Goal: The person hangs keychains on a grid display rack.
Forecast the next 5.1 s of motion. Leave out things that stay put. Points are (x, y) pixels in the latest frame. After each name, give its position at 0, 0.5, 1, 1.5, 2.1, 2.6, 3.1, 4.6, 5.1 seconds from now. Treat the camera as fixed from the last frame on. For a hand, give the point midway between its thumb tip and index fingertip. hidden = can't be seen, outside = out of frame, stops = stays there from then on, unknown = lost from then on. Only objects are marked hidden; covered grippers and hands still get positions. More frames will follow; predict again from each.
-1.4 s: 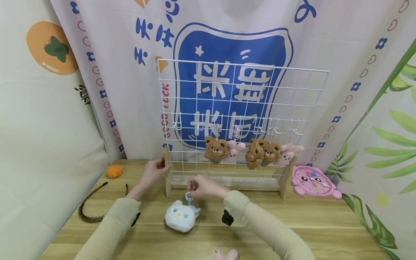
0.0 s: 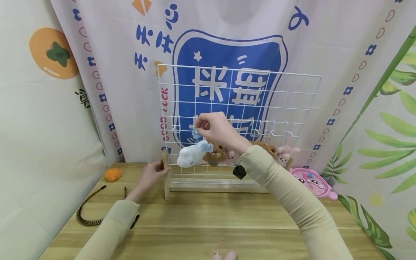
pink plush bunny keychain: (224, 256) (224, 256) (224, 256) (224, 256) (224, 256) (223, 257) (221, 253) (171, 156) (172, 156)
right hand: (192, 129) (192, 129) (193, 128) (202, 173) (218, 237) (218, 237) (212, 225) (163, 126) (163, 124)

